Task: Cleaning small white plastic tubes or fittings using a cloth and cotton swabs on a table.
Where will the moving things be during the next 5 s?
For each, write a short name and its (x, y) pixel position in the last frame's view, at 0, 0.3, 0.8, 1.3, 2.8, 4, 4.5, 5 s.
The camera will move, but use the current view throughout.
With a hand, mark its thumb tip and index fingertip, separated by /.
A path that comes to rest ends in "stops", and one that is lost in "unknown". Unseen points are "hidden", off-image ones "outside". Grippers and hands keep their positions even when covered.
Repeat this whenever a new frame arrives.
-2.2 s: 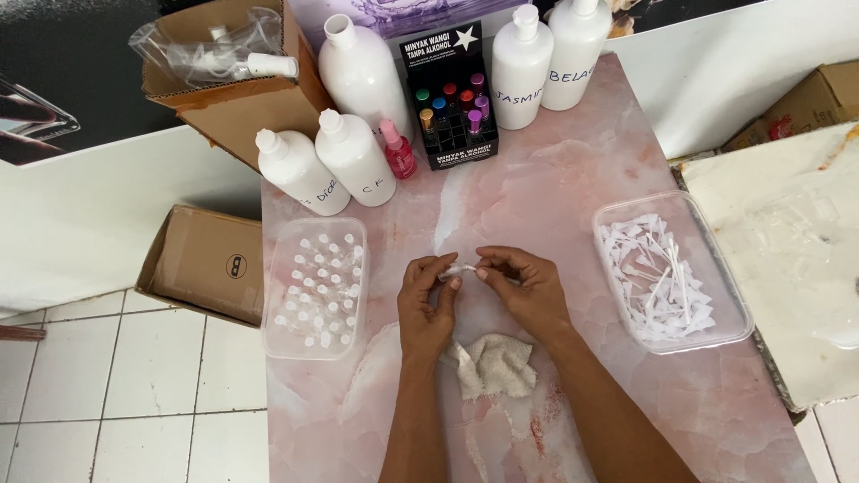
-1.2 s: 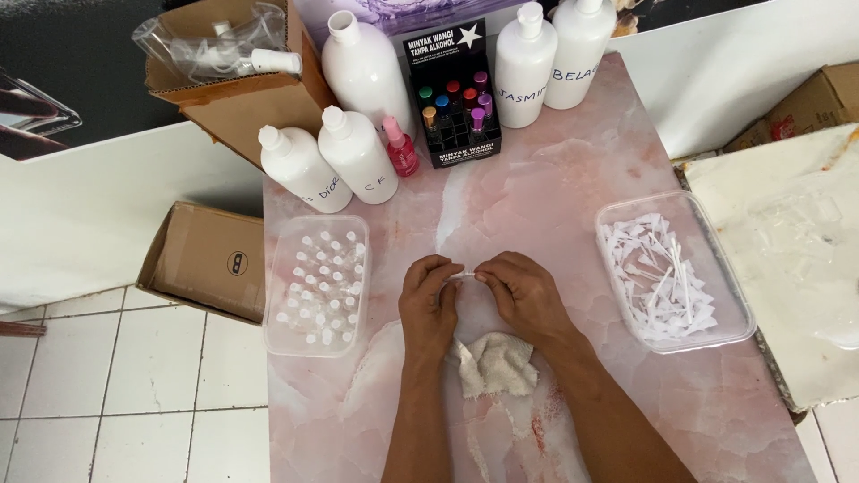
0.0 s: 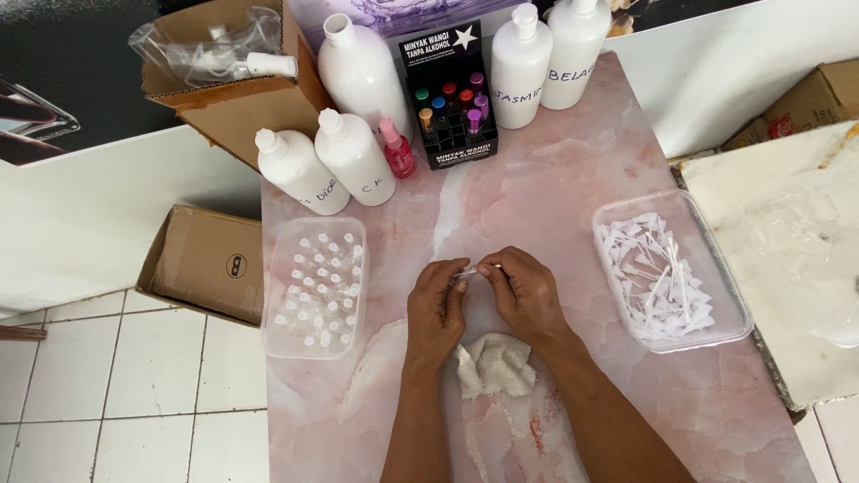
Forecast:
white cotton swab: (470, 272) (473, 273) (493, 256) (481, 265) stops
off-white cloth: (494, 366) (494, 366) (494, 366) (462, 360) (468, 295) (468, 385) (485, 385) (485, 385)
small clear tube: (456, 278) (456, 280) (452, 264) (436, 262) (436, 273) (463, 295) (465, 301) (452, 308)
left hand: (459, 280)/(469, 260) (464, 282)/(469, 262) (457, 278)/(448, 259) (446, 273)/(431, 250) (452, 282)/(439, 267) (472, 306)/(468, 288) (474, 308)/(467, 289) (465, 320)/(441, 284)
right hand: (482, 261)/(478, 268) (490, 257)/(482, 273) (496, 253)/(492, 252) (455, 400)/(442, 356) (475, 300)/(486, 268) (454, 349)/(472, 359) (464, 325)/(496, 356) (500, 323)/(492, 353)

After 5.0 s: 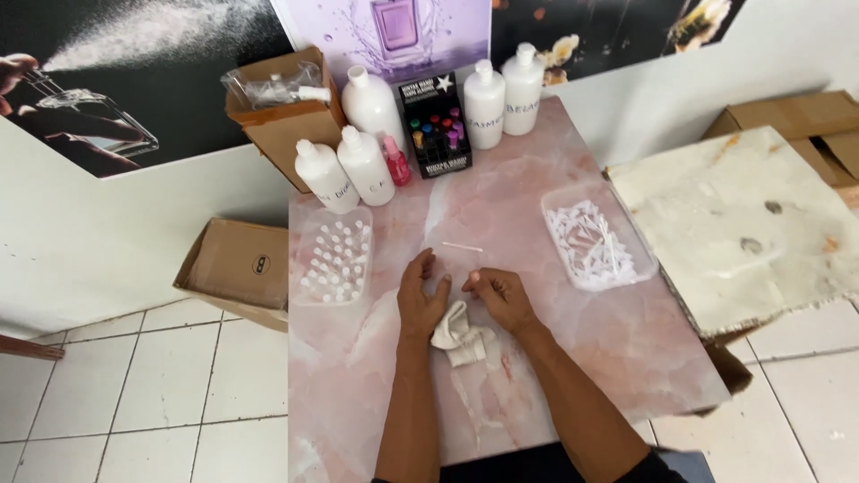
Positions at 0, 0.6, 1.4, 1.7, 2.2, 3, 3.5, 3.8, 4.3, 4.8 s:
small clear tube: (438, 270) (431, 299) hidden hidden hidden (435, 265) (451, 262) stops
small white plastic cap: hidden hidden hidden hidden hidden (517, 231) (451, 248) hidden hidden hidden
left hand: (447, 278)/(429, 251) (440, 299)/(430, 284) (429, 288)/(426, 290) (489, 272)/(485, 275) (596, 279)/(598, 280) (443, 266)/(425, 250) (464, 268)/(449, 254) (457, 266)/(449, 255) (456, 271)/(449, 258) (451, 267)/(446, 252)
right hand: (472, 269)/(467, 294) (474, 311)/(473, 316) (514, 338)/(508, 345) (560, 323)/(553, 318) (572, 248)/(575, 241) (515, 224)/(518, 211) (455, 246)/(449, 236) (451, 252)/(441, 248) (449, 261)/(441, 257) (449, 261)/(448, 257)

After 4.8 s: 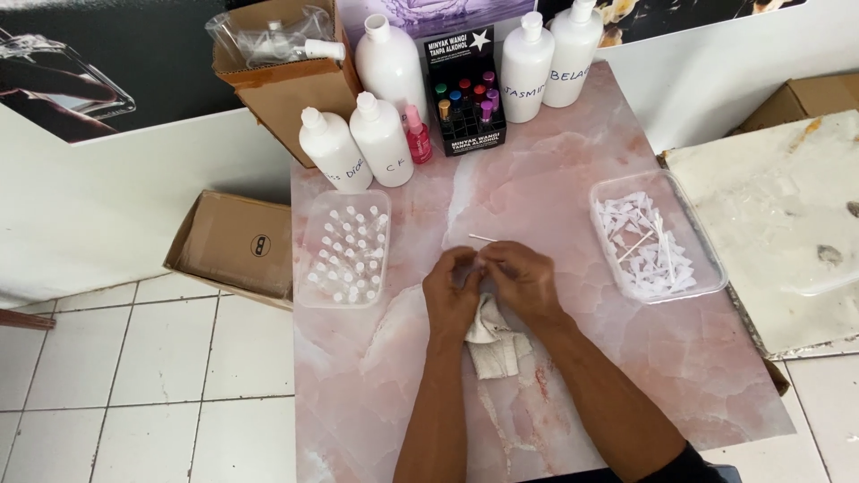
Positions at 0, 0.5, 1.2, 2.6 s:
small clear tube: (479, 262) (481, 262) (488, 260) (369, 234)
small white plastic cap: hidden (485, 255) (491, 252) (373, 226)
left hand: (479, 267)/(474, 251) (478, 263)/(482, 255) (498, 267)/(484, 256) (361, 245)/(371, 228)
right hand: (478, 262)/(478, 258) (486, 262)/(487, 257) (490, 257)/(496, 248) (371, 232)/(370, 231)

